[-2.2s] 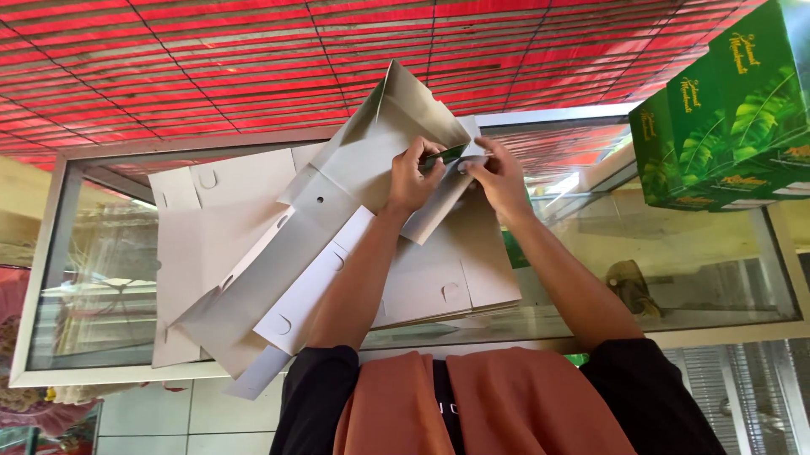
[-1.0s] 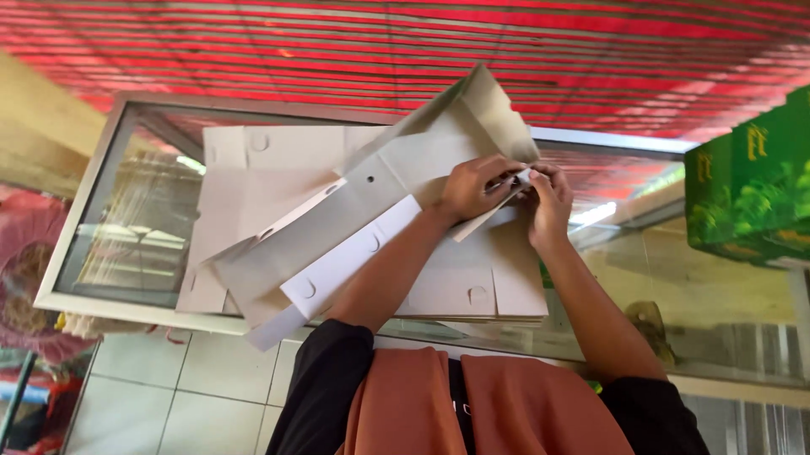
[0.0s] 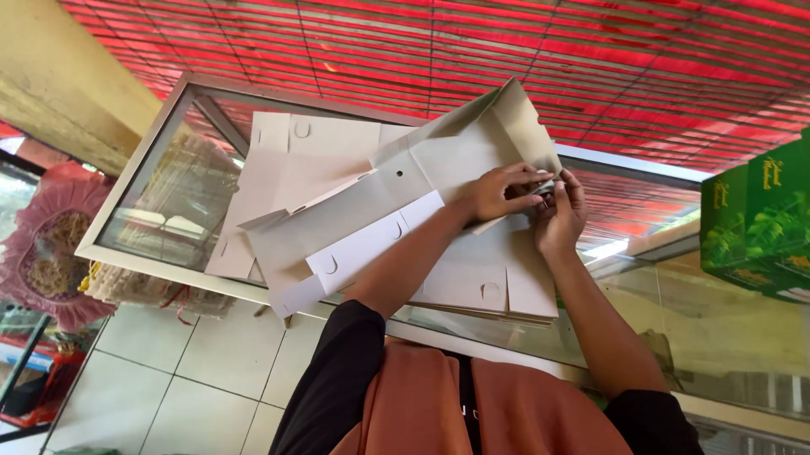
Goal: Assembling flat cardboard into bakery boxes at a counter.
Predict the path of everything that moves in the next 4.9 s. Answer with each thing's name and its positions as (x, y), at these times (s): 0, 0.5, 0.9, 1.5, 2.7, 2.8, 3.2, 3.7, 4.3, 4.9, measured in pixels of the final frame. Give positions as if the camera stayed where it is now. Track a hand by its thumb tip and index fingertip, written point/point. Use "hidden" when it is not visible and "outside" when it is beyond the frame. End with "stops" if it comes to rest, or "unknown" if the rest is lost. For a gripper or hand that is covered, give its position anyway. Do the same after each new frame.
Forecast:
white and green folding cardboard bakery box: (408, 193) (410, 198) (409, 196) (393, 199) (450, 180) stops
left hand: (538, 204)/(551, 175) (540, 212)/(550, 185) (533, 200)/(548, 182) (477, 180)/(454, 145) (507, 176)/(505, 169) (507, 172)/(510, 166) (463, 223)/(482, 206) (466, 231)/(489, 208) (466, 223)/(485, 201) (471, 225)/(486, 207)
right hand: (560, 184)/(564, 172) (559, 185)/(565, 179) (560, 184)/(568, 175) (490, 204)/(515, 157) (446, 220)/(507, 184) (453, 224)/(508, 188) (492, 242)/(498, 252) (492, 228)/(489, 227) (488, 223)/(485, 221) (490, 224)/(482, 225)

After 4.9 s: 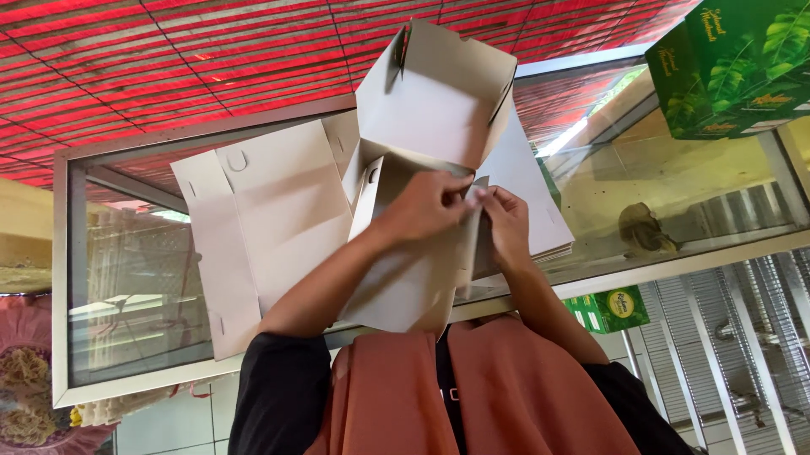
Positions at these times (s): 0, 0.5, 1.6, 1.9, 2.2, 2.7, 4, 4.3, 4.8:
white and green folding cardboard bakery box: (420, 171) (420, 162) (424, 159) (423, 159) (423, 154) (417, 149) (420, 162) (419, 162) (400, 183)
left hand: (468, 203)/(472, 179) (453, 198)/(472, 183) (444, 326)/(474, 260) (453, 344)/(459, 290) (451, 325)/(448, 303) (438, 278)/(427, 282) (461, 278)/(472, 251) (467, 276)/(479, 247) (479, 290)/(486, 254)
right hand: (481, 192)/(474, 197) (478, 196)/(474, 190) (451, 266)/(449, 220) (456, 261)/(454, 232) (476, 251)/(473, 237) (473, 251)/(467, 239) (473, 259)/(472, 249) (478, 253)/(476, 246) (487, 255)/(484, 248)

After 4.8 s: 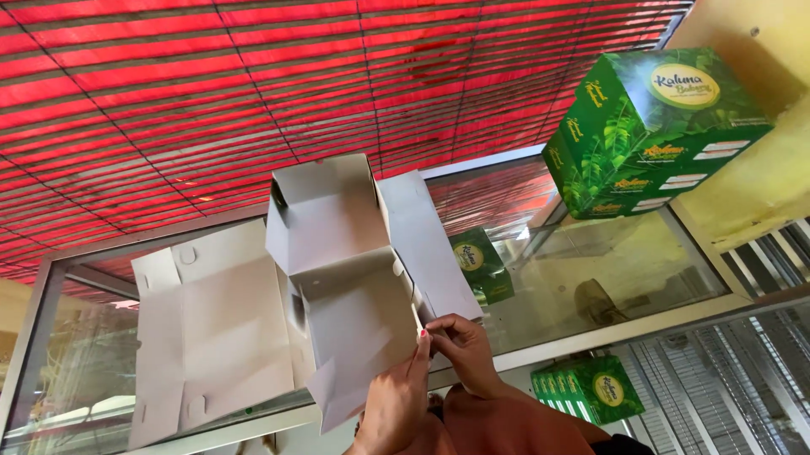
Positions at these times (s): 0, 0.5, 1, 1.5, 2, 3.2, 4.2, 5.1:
white and green folding cardboard bakery box: (342, 272) (342, 274) (343, 275) (346, 274) (346, 278) (335, 236) (318, 241) (314, 237)
left hand: (421, 373)/(423, 335) (425, 371)/(431, 344) (432, 370)/(430, 335) (419, 371)/(426, 326) (429, 401)/(408, 333) (347, 307)/(348, 316) (298, 282)/(294, 241) (336, 252)/(335, 239)
right hand: (431, 335)/(427, 329) (448, 341)/(441, 329) (442, 355)/(431, 336) (424, 375)/(426, 330) (419, 379)/(424, 328) (356, 390)/(400, 325) (315, 304)/(320, 259) (355, 250)/(354, 241)

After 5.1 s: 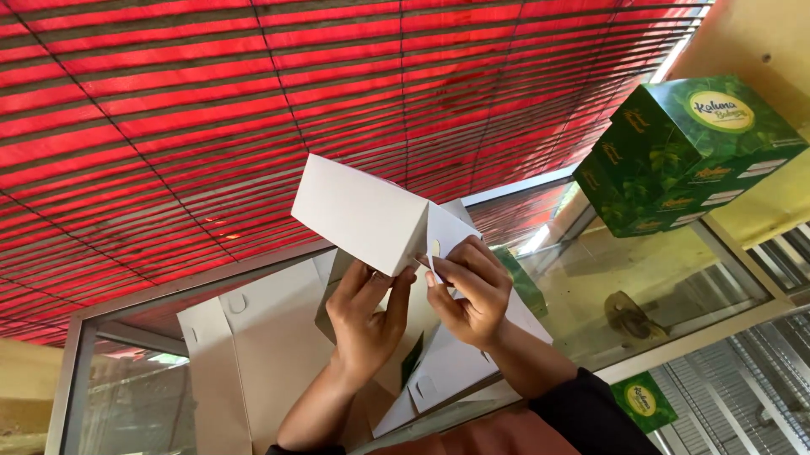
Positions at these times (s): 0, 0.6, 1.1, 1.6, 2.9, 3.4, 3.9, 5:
white and green folding cardboard bakery box: (386, 259) (386, 259) (382, 263) (384, 262) (384, 266) (383, 264) (385, 261) (353, 258)
left hand: (405, 273)/(407, 259) (415, 286)/(407, 262) (416, 290)/(410, 267) (421, 288)/(415, 269) (412, 290)/(407, 265) (419, 310)/(414, 269) (404, 305)/(400, 268) (283, 263)/(280, 238)
right hand: (429, 268)/(430, 259) (423, 281)/(431, 268) (425, 286)/(433, 274) (429, 283)/(433, 269) (426, 294)/(434, 279) (413, 299)/(425, 276) (407, 309)/(409, 279) (392, 302)/(420, 222)

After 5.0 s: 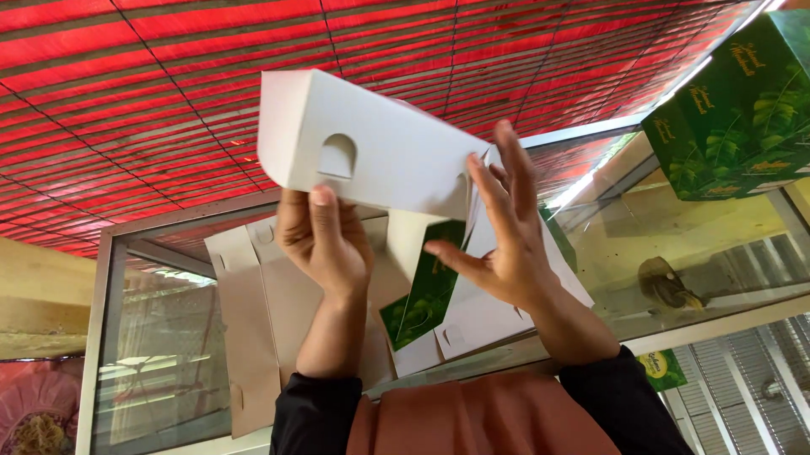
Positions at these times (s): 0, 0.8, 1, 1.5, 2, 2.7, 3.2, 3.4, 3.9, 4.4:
white and green folding cardboard bakery box: (392, 190) (401, 184) (393, 171) (447, 138) (448, 121) (415, 158) (414, 213) (410, 210) (397, 225) (364, 274)
left hand: (316, 186)/(315, 159) (494, 305)/(482, 211) (517, 293)/(498, 168) (471, 231)/(502, 202) (461, 195)/(451, 202) (457, 197)/(462, 192) (455, 225)/(458, 198) (459, 227)/(457, 195) (445, 210)/(444, 182) (430, 192)/(425, 173)
right hand: (427, 243)/(477, 155) (482, 235)/(495, 188) (511, 200)/(495, 168) (592, 147)/(573, 140) (599, 149)/(588, 154) (483, 196)/(494, 186) (490, 227)/(502, 213) (479, 237)/(491, 216) (455, 245)/(466, 227) (434, 314)/(428, 242)

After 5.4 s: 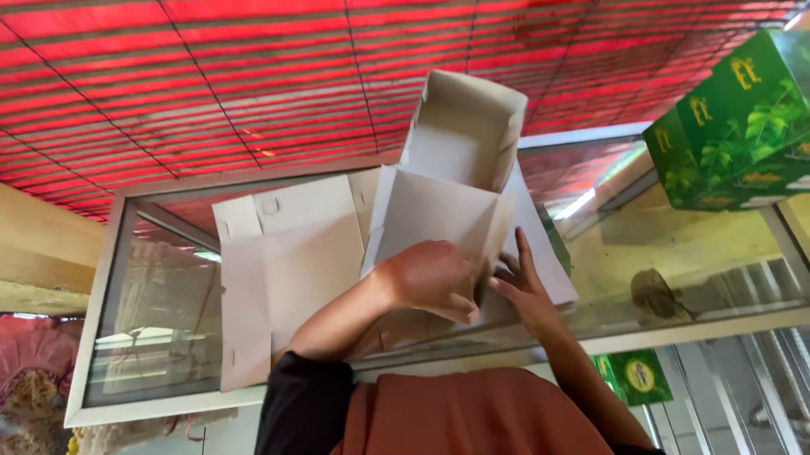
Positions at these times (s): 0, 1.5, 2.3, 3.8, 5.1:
white and green folding cardboard bakery box: (449, 196) (466, 199) (469, 197) (465, 201) (383, 258)
left hand: (474, 315)/(487, 270) (469, 318)/(465, 303) (467, 322)/(477, 300) (464, 316)/(466, 299) (323, 311)/(272, 300)
right hand: (492, 282)/(519, 229) (477, 304)/(478, 317) (477, 305)/(486, 320) (473, 320)/(468, 310) (525, 330)/(503, 298)

